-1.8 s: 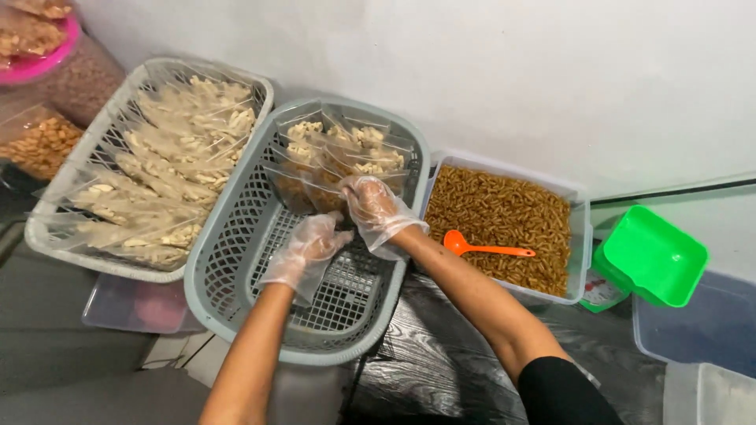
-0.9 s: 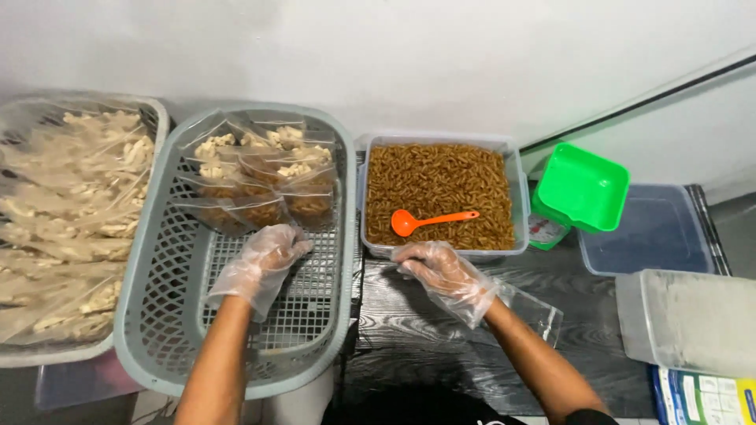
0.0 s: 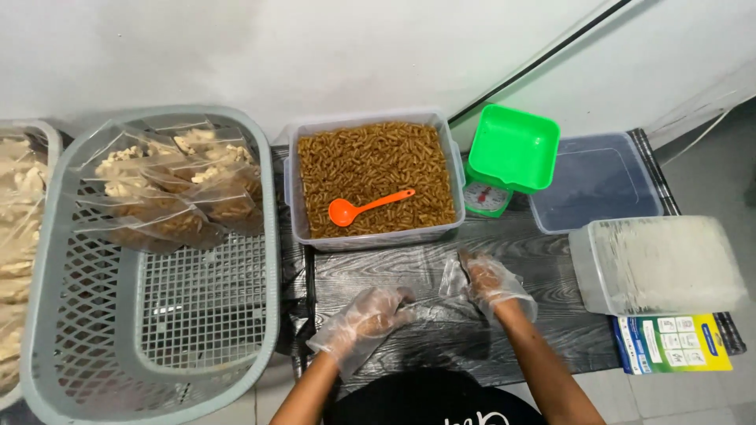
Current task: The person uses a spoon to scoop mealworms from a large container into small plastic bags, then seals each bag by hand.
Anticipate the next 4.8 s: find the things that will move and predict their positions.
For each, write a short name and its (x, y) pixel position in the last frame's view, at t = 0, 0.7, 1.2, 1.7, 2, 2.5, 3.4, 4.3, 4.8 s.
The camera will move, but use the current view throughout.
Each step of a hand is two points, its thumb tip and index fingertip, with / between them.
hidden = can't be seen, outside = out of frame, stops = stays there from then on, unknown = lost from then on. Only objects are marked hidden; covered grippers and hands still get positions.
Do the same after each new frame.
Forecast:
orange plastic spoon: (365, 208) (365, 208) (365, 208) (365, 208) (365, 208) (365, 208) (365, 208) (378, 186) (357, 197)
small clear plastic bag: (465, 282) (409, 288) (409, 289) (415, 287) (411, 289) (405, 288) (396, 289) (300, 206) (321, 207)
left hand: (416, 315)/(415, 302) (381, 285)/(387, 282) (413, 306)/(385, 260) (439, 328)/(393, 253) (431, 316)/(394, 258) (431, 319)/(392, 258) (405, 297)/(397, 271) (354, 179)/(322, 194) (359, 203)/(310, 179)
right hand: (462, 260)/(463, 250) (413, 257)/(408, 249) (429, 281)/(420, 267) (426, 263)/(415, 257) (418, 284)/(408, 273) (409, 288)/(410, 281) (401, 273)/(400, 279) (394, 191)/(401, 187) (360, 197)/(354, 191)

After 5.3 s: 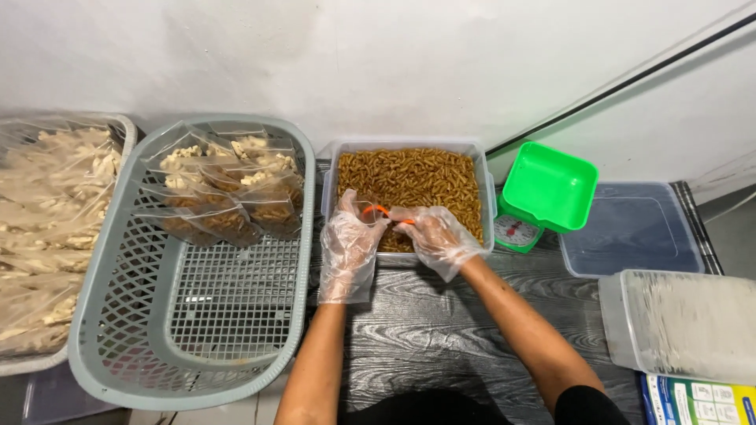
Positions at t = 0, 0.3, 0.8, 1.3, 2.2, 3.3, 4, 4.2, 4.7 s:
orange plastic spoon: (391, 216) (418, 226) (426, 186) (395, 198) (423, 229) (406, 190) (403, 215) (404, 232) (406, 200)
right hand: (400, 222)/(402, 221) (424, 218)/(418, 218) (452, 182)/(451, 176) (410, 216)/(405, 203) (439, 218)/(433, 216) (411, 204)/(406, 193) (423, 230)/(416, 219) (431, 209)/(428, 219) (439, 172)/(443, 176)

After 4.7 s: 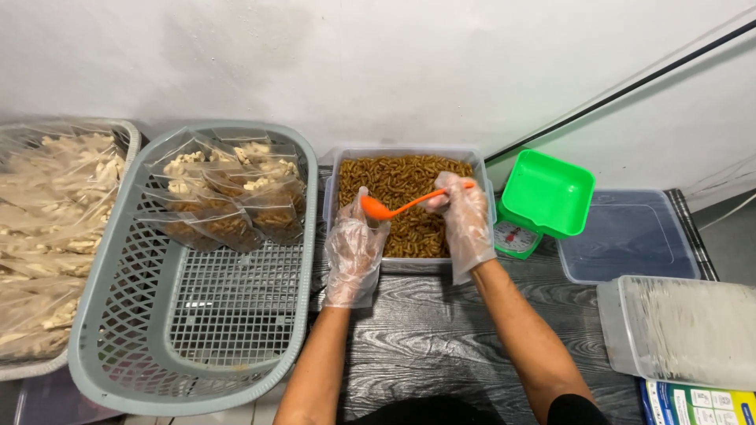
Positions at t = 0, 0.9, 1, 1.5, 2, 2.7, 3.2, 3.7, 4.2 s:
orange plastic spoon: (409, 205) (421, 221) (426, 226) (422, 195) (414, 190) (428, 233) (410, 197) (415, 195) (417, 235)
right hand: (442, 179)/(445, 183) (426, 224)/(427, 219) (438, 223)/(433, 222) (447, 203)/(440, 198) (428, 206)/(424, 191) (448, 217)/(443, 219) (424, 211)/(419, 204) (418, 207)/(415, 197) (428, 225)/(422, 226)

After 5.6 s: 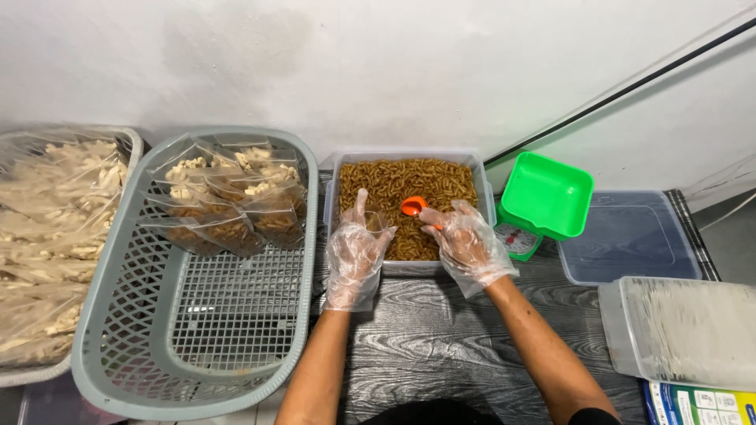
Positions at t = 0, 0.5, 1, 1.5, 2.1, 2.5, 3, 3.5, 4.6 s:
orange plastic spoon: (424, 213) (425, 237) (424, 193) (419, 195) (409, 231) (412, 234) (417, 239) (422, 244) (422, 244)
small clear plastic bag: (373, 224) (374, 224) (374, 225) (372, 226) (374, 226) (375, 222) (388, 218) (396, 199) (399, 210)
left hand: (394, 234)/(360, 192) (398, 233)/(358, 199) (398, 231)/(359, 201) (397, 231)/(360, 203) (401, 234)/(365, 203) (396, 241)/(361, 198) (413, 246)/(388, 216) (365, 215)/(357, 203) (366, 239)/(359, 238)
right hand: (449, 211)/(424, 211) (440, 219)/(434, 224) (445, 192)/(439, 193) (431, 211)/(425, 202) (413, 236)/(411, 224) (380, 222)/(384, 221) (396, 206)/(405, 224) (423, 180)/(423, 191) (448, 192)/(445, 200)

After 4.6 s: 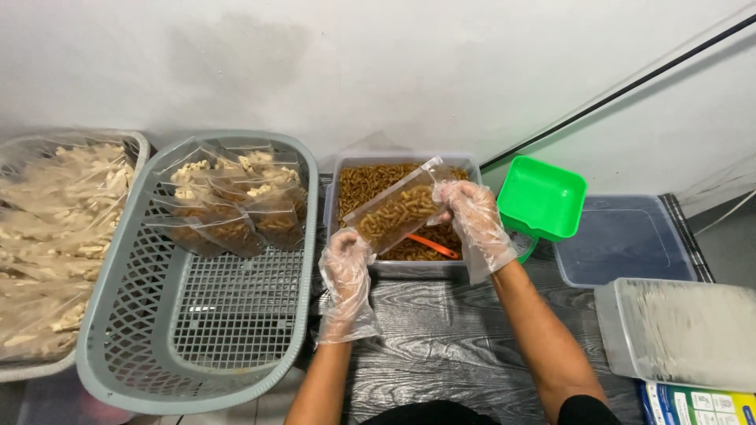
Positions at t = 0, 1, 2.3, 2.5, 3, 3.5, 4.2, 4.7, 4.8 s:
orange plastic spoon: (422, 241) (422, 241) (410, 234) (413, 232) (406, 196) (419, 240) (393, 198) (411, 192) (417, 197)
small clear plastic bag: (396, 209) (394, 217) (367, 225) (364, 224) stops
left hand: (364, 237)/(357, 236) (360, 241)/(359, 247) (379, 222)/(359, 206) (382, 216)/(359, 209) (392, 226)/(350, 196) (394, 226)/(354, 194) (392, 228)/(355, 197) (384, 225)/(342, 188) (380, 223)/(343, 186)
right hand: (443, 191)/(440, 198) (429, 193)/(432, 210) (416, 240)/(425, 235) (420, 241)/(434, 237) (415, 214)/(429, 217) (427, 243)/(428, 237) (417, 222)/(418, 217) (422, 211)/(429, 213) (422, 208)/(432, 211)

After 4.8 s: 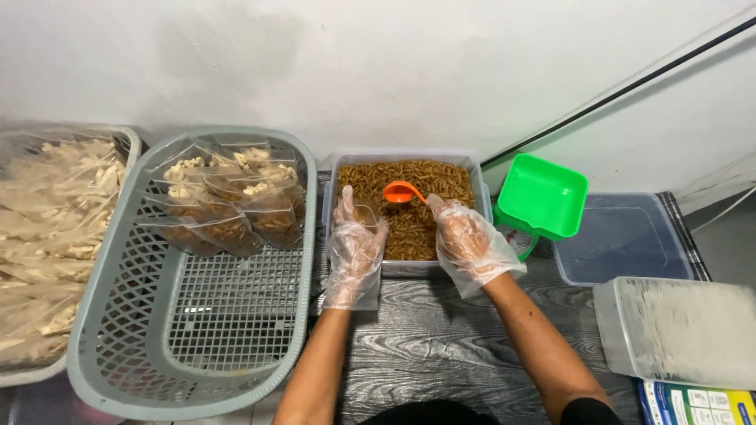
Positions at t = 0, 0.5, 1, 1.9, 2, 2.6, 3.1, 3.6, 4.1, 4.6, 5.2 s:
orange plastic spoon: (419, 196) (420, 224) (404, 239) (418, 186) (405, 191) (377, 206) (374, 214) (402, 225) (445, 190) (376, 211) (395, 232)
small clear plastic bag: (364, 220) (364, 219) (359, 219) (365, 217) (367, 219) (347, 213) (342, 212) (354, 219) (365, 222) (353, 220) (360, 224)
left hand: (381, 222)/(343, 184) (386, 221)/(343, 183) (383, 217)/(345, 188) (391, 225)/(351, 190) (392, 225)/(351, 190) (363, 205)/(336, 181) (361, 207)/(333, 182) (368, 221)/(347, 191) (381, 226)/(356, 194) (368, 217)/(347, 193) (373, 226)/(357, 196)
right hand: (425, 208)/(435, 211) (417, 234)/(428, 230) (408, 244)/(403, 235) (439, 184)/(434, 184) (423, 194)/(415, 188) (379, 219)/(377, 208) (371, 219)/(365, 223) (407, 223)/(402, 222) (447, 194)/(447, 186) (380, 211)/(376, 207) (401, 230)/(395, 228)

